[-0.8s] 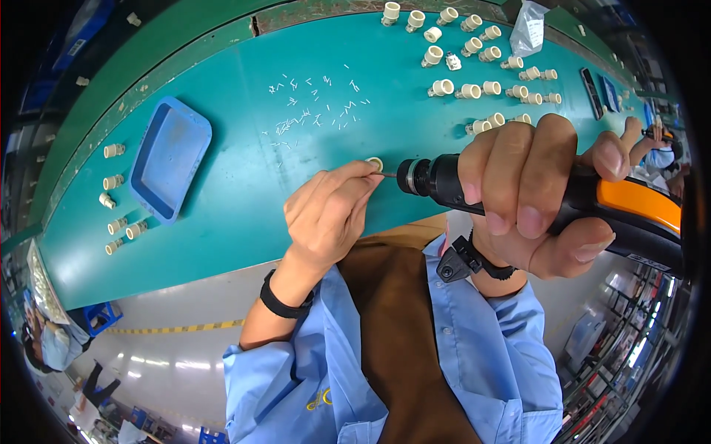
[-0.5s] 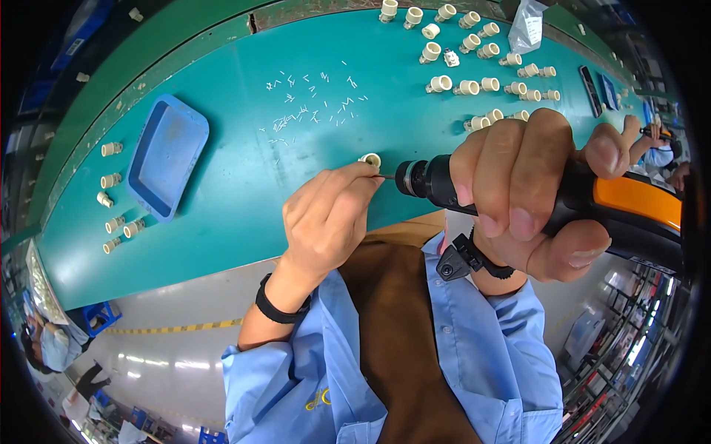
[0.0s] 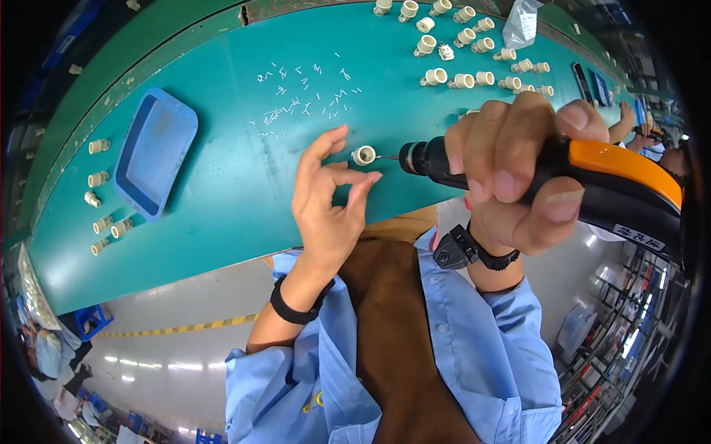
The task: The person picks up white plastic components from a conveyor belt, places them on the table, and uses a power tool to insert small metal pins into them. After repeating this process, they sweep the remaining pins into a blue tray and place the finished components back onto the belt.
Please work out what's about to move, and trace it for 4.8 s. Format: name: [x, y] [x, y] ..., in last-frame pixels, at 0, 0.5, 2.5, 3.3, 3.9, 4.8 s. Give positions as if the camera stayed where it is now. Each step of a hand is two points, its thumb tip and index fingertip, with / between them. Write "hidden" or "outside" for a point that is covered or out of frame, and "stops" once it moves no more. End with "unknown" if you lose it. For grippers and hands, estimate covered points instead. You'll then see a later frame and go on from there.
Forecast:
black and orange electric screwdriver: [550, 178] [522, 140] [529, 183] [539, 217] [563, 222] [518, 163]
left hand: [369, 170]/[359, 168] [369, 164]/[358, 170] [392, 204]/[399, 193] [386, 193]/[379, 188] [383, 186]/[373, 175] [365, 170]/[359, 153]
right hand: [571, 223]/[576, 102] [471, 149]/[476, 59] [619, 195]/[605, 198] [560, 253]/[563, 162] [583, 267]/[606, 176] [436, 194]/[478, 111]

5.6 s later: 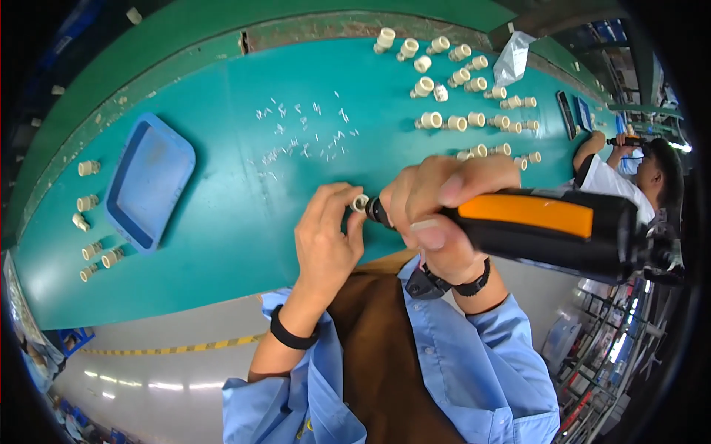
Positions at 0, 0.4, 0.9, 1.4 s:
black and orange electric screwdriver: [511, 224] [623, 261] [609, 246] [590, 233]
white plastic socket component: [360, 203] [348, 208] outside outside
left hand: [357, 208]/[356, 192] [353, 214]/[350, 198] outside outside
right hand: [411, 232]/[456, 184] [637, 306]/[651, 246] [600, 269]/[605, 239] [602, 254]/[605, 241]

